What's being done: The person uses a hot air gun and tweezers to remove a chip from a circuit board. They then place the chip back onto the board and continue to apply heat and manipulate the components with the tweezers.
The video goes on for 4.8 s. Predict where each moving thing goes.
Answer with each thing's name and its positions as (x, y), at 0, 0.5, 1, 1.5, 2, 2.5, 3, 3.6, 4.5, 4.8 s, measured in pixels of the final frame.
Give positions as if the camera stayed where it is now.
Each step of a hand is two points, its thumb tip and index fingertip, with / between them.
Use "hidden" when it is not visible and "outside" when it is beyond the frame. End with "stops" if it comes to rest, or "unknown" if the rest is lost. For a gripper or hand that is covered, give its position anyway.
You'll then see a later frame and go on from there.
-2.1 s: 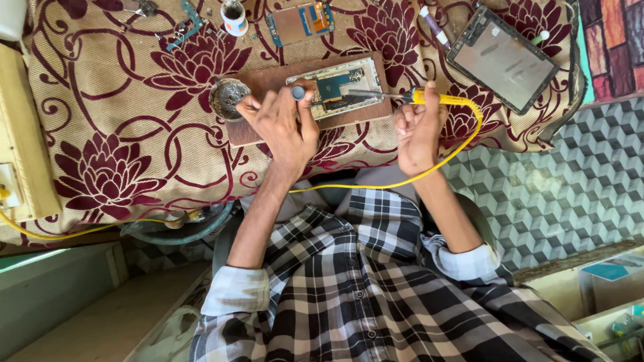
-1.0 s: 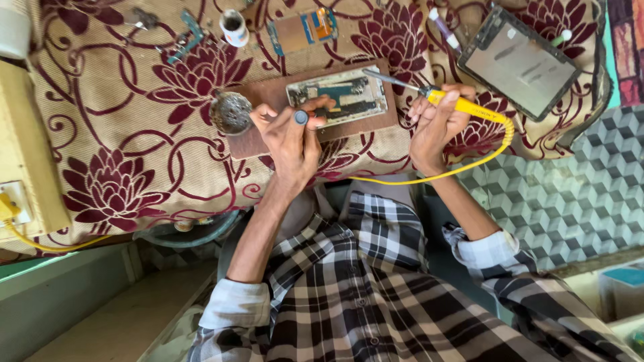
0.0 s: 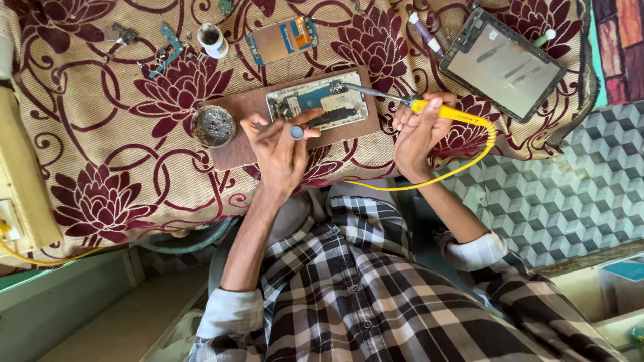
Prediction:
yellow soldering iron: (421, 107) (416, 107) (412, 109) (402, 112) (406, 111) (412, 106) (409, 107) (418, 102) (411, 75) (415, 74)
small screwdriver with gray cap: (297, 132) (297, 112) (292, 102) (305, 112) (305, 110) (308, 111) (312, 114) (314, 112) stops
left hand: (301, 127)/(309, 122) (297, 114)/(307, 101) (297, 109)/(309, 95) (298, 111)/(311, 95) (298, 110)/(311, 98) (299, 113)/(310, 98) (299, 112)/(311, 100) (304, 109)/(315, 99) stops
right hand: (440, 101)/(427, 101) (432, 105)/(420, 98) (428, 103)/(416, 100) (414, 106)/(405, 102) (419, 107)/(412, 104) (426, 101)/(416, 99) (424, 100)/(412, 102) (436, 92)/(427, 99) (420, 56)/(419, 70) (426, 55)/(424, 73)

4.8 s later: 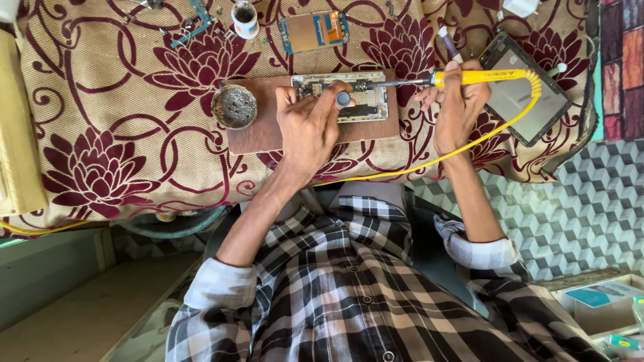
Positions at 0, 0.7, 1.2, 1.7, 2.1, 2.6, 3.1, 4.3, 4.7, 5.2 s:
yellow soldering iron: (440, 78) (442, 101) (435, 111) (434, 111) (433, 109) (435, 106) (435, 103) stops
right hand: (454, 61)/(448, 79) (461, 94)/(446, 97) (450, 104)/(442, 108) (449, 102)/(443, 107) (450, 102)/(441, 106) (452, 99)/(442, 103) (453, 96)/(441, 101) (452, 92)/(441, 102) (450, 93)/(439, 102) (458, 94)/(442, 97)

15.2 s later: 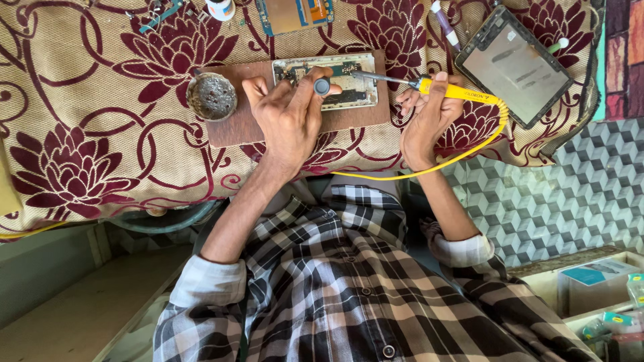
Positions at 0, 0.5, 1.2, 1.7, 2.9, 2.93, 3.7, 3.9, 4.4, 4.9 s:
small screwdriver with gray cap: (322, 86) (320, 85) (320, 85) (320, 85) (318, 83) (318, 84) (313, 85) (311, 85) (304, 83) (303, 84)

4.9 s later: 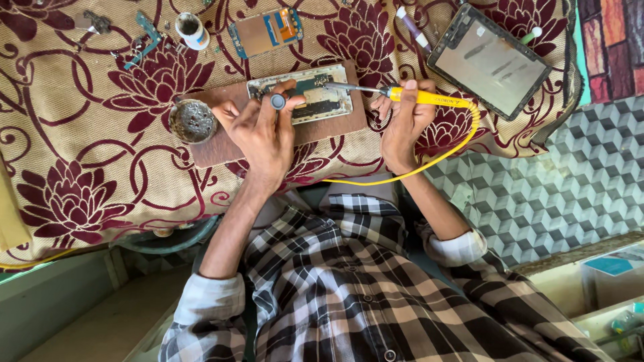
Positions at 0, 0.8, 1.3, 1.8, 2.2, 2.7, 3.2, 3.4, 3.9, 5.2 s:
yellow soldering iron: (396, 95) (395, 92) (399, 93) (396, 91) (393, 88) (404, 81) (409, 80) (403, 84) (397, 92) (407, 101)
small screwdriver with gray cap: (278, 102) (281, 100) (282, 100) (284, 100) (287, 100) (243, 110) (228, 110) (238, 111) (277, 113) (274, 114)
left hand: (287, 98)/(294, 88) (288, 97)/(296, 90) (288, 97)/(298, 89) (291, 98)/(300, 92) (294, 99)/(299, 92) (258, 109)/(266, 104) (249, 111)/(253, 98) (254, 108)/(258, 97) (267, 111)/(268, 90) (267, 108)/(268, 90)
right hand: (412, 82)/(402, 91) (411, 82)/(402, 90) (415, 82)/(407, 91) (410, 80)/(402, 91) (407, 77)/(398, 87) (422, 82)/(407, 73) (418, 83)/(412, 72) (418, 78)/(407, 82) (410, 84)/(405, 94) (419, 93)/(407, 104)

